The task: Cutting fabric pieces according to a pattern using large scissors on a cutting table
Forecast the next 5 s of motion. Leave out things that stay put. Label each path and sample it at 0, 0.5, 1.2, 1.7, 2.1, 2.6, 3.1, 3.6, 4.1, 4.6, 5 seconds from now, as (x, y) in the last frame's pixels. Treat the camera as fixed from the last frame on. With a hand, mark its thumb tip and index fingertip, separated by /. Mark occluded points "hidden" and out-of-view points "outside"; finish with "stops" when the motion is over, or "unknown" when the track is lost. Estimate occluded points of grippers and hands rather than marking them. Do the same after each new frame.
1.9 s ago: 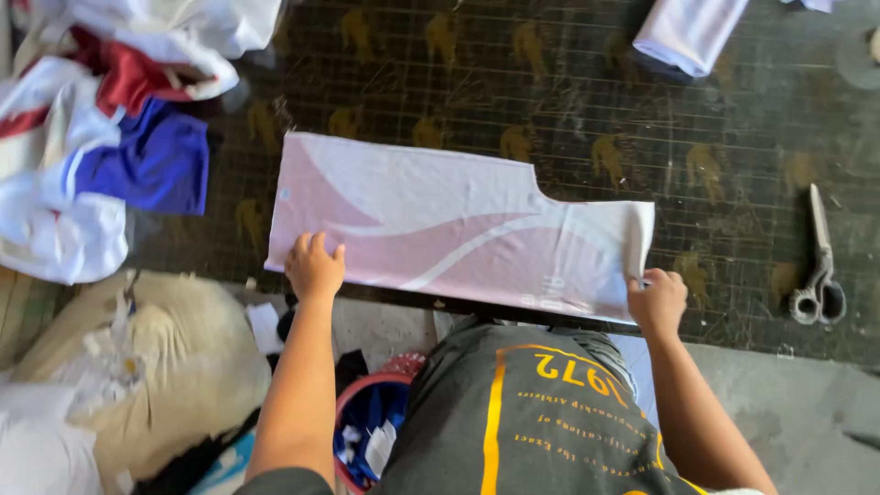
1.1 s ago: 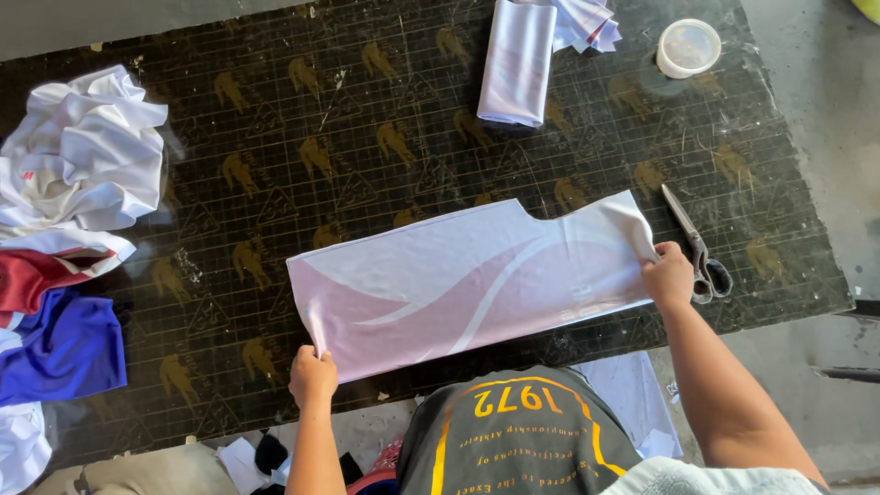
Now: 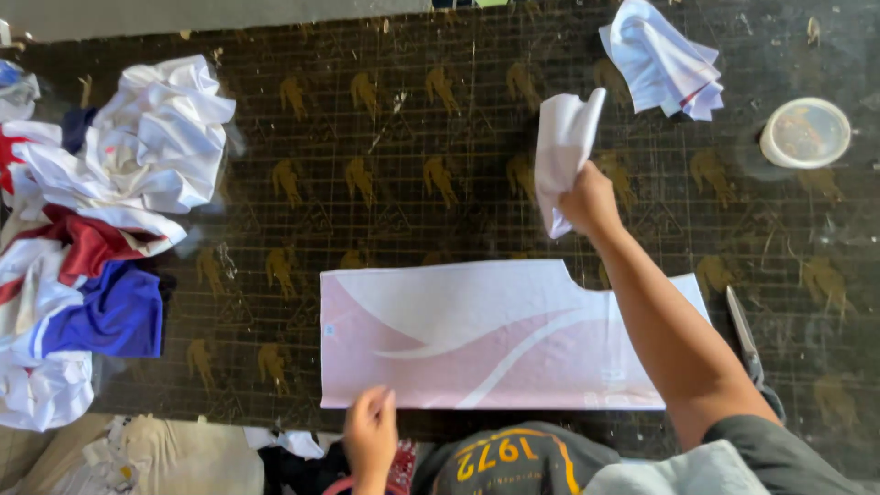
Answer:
pink shirt panel with red trim: (564, 154) (449, 338) (481, 355) (481, 354) (484, 356) (498, 355) (506, 367) (497, 262) (515, 336) (506, 338) (501, 344)
left hand: (392, 395)/(383, 389) (475, 360)/(483, 365) (460, 384)/(449, 373) (465, 383)/(461, 373) (464, 378)/(461, 361) (537, 432)/(514, 407) (439, 377)/(429, 366) (239, 279)/(228, 281) (342, 382)/(342, 379) (322, 398)/(319, 392) (311, 407)/(310, 404)
right hand: (561, 199)/(570, 178) (476, 403)/(486, 360) (496, 426)/(501, 398) (506, 425)/(507, 399) (538, 396)/(528, 385) (547, 385)/(553, 382) (611, 370)/(619, 369) (854, 252)/(840, 244) (667, 375)/(669, 372) (652, 387)/(655, 384) (640, 388)/(648, 386)

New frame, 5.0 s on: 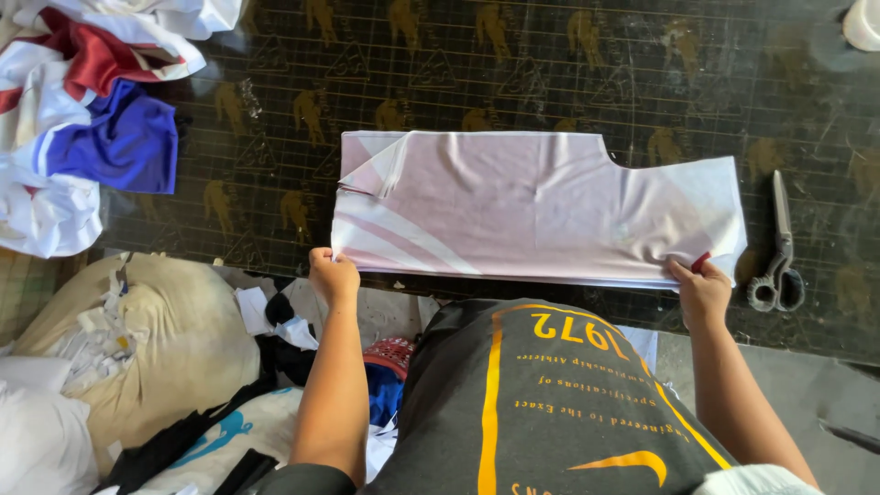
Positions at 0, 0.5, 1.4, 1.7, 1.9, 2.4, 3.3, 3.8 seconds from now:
pink and white swirl-print shirt panel: (355, 146) (355, 146) hidden hidden hidden hidden (578, 199) (680, 198)
pink shirt panel with red trim: (536, 209) (526, 209) (517, 215) (535, 216) (536, 211) (553, 201) (698, 217) (755, 210)
left hand: (334, 259)/(333, 255) (352, 170)/(347, 150) (363, 239)/(348, 236) (384, 232)/(368, 229) (385, 229)/(372, 241) (389, 224)/(382, 236) (546, 216)/(514, 206) (577, 224)/(567, 215)
right hand: (668, 261)/(676, 261) (666, 264)/(678, 270) (699, 247)/(712, 239) (721, 248)/(737, 243) (725, 240)/(739, 235) (741, 56)/(763, 44) (713, 232)/(734, 225) (614, 287)/(621, 240)

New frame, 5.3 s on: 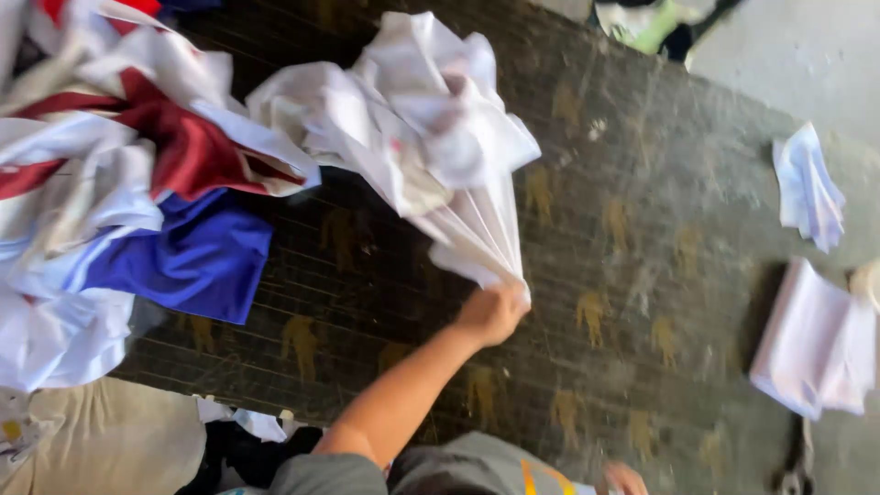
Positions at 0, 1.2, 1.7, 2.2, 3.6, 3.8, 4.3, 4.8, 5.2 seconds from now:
white printed sheet with maroon stripes: (461, 213) (702, 432) (672, 421) (630, 363) (566, 339) (564, 368) (565, 359) (555, 320) (552, 314)
white printed sheet with maroon stripes: (406, 96) (493, 218) (438, 176) stops
left hand: (524, 301)/(513, 298) (470, 228)/(438, 226) (539, 431)/(548, 423) (432, 226)/(428, 207) (345, 452)/(350, 447) (334, 465)/(338, 459) (347, 296)/(335, 288) (346, 254)/(340, 257) (347, 248)/(343, 253)
right hand: (585, 472)/(597, 452) outside outside (832, 310)/(876, 299) outside outside (754, 344)/(749, 339) (708, 277)/(708, 276) (703, 274)/(703, 274)

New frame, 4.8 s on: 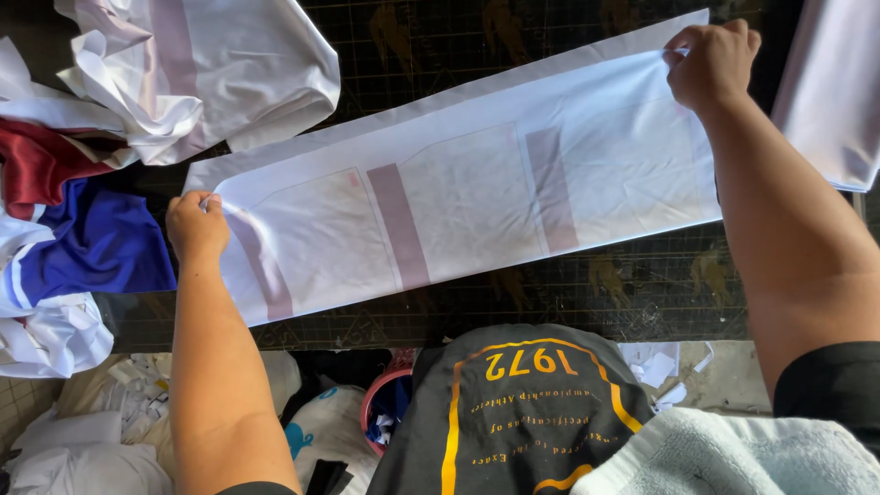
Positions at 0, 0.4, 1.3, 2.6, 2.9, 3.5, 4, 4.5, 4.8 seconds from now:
large metal scissors: hidden hidden (851, 252) (557, 303) (552, 301) (543, 266) (533, 226) (525, 178) (521, 148)
white printed sheet with maroon stripes: (461, 186) (458, 180) (445, 192) (424, 203) (421, 201) (418, 190) (411, 191) stops
left hand: (213, 196)/(213, 201) (217, 189)/(221, 194) (463, 284)/(450, 260) (512, 286)/(511, 254) stops
right hand: (666, 51)/(666, 49) (661, 49)/(662, 49) (827, 291)/(838, 277) (545, 329)/(559, 333) (536, 329)/(554, 332) (529, 294)/(547, 298) (520, 254)/(541, 261) (515, 204)/(535, 219) (508, 182)/(530, 182)

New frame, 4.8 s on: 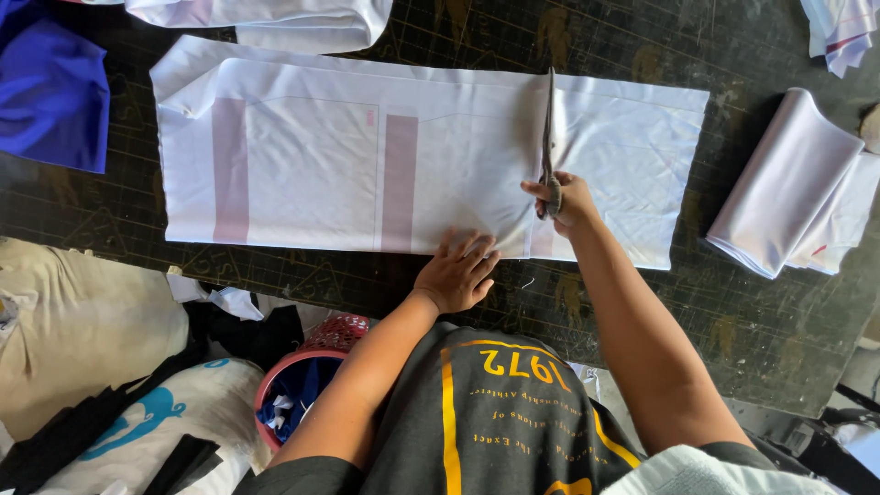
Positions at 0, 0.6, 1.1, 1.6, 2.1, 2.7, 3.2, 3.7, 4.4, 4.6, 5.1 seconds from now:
large metal scissors: (549, 154) (646, 292) (658, 291) (649, 287) (645, 295) stops
white printed sheet with maroon stripes: (426, 158) (354, 156) (320, 159) (324, 153) (346, 154) (328, 163) (346, 180) (347, 190) outside outside outside
white printed sheet with maroon stripes: (268, 21) (268, 21) (268, 21) (268, 21) (268, 21) (268, 21) (268, 21) (268, 21) (268, 21) (268, 21) (297, 7)
left hand: (491, 281)/(498, 253) (480, 274)/(485, 253) (364, 248)/(362, 217) (356, 238)/(369, 227) (222, 235)/(225, 220) (262, 173)/(253, 149) (280, 273)/(293, 255) (306, 275)/(303, 216) outside outside (341, 140)/(346, 136)
right hand: (521, 184)/(539, 191) (600, 313)/(616, 322) (614, 317)/(634, 321) (590, 305)/(615, 298) (477, 256)/(472, 247) (448, 191)/(456, 165) (471, 290)/(477, 286) (445, 266)/(460, 241) (468, 302)/(466, 296) (475, 312)/(477, 304) (508, 243)/(539, 214)

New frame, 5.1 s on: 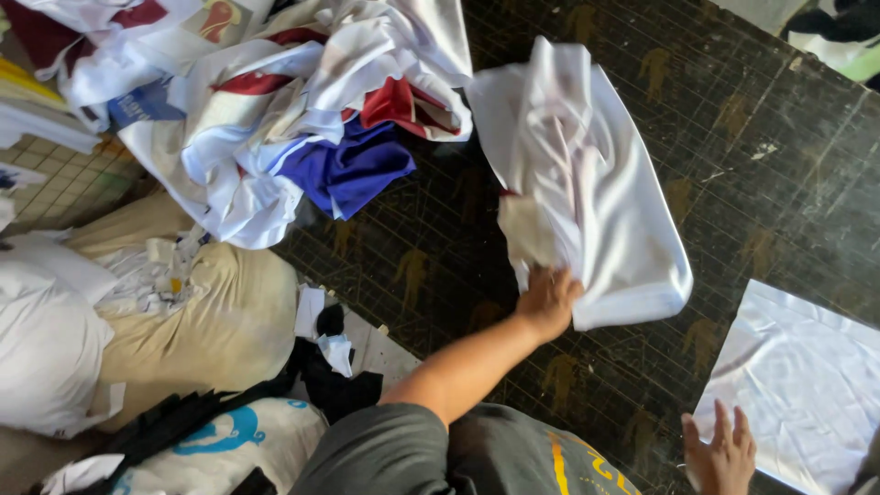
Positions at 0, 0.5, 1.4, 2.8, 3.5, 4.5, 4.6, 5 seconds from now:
white printed sheet with maroon stripes: (584, 186) (621, 364) (686, 372) (665, 354) (659, 355) (649, 315) (646, 308) (641, 295)
white rectangular sleeve piece: (795, 385) (843, 396) (866, 405) stops
left hand: (576, 282)/(569, 276) (575, 364)/(571, 354) unknown
right hand: (683, 416)/(719, 398) (736, 388)/(760, 377) outside (708, 488)/(713, 487) outside/(737, 494) (778, 331)/(782, 332) (776, 320)/(778, 321) (770, 303)/(770, 302)

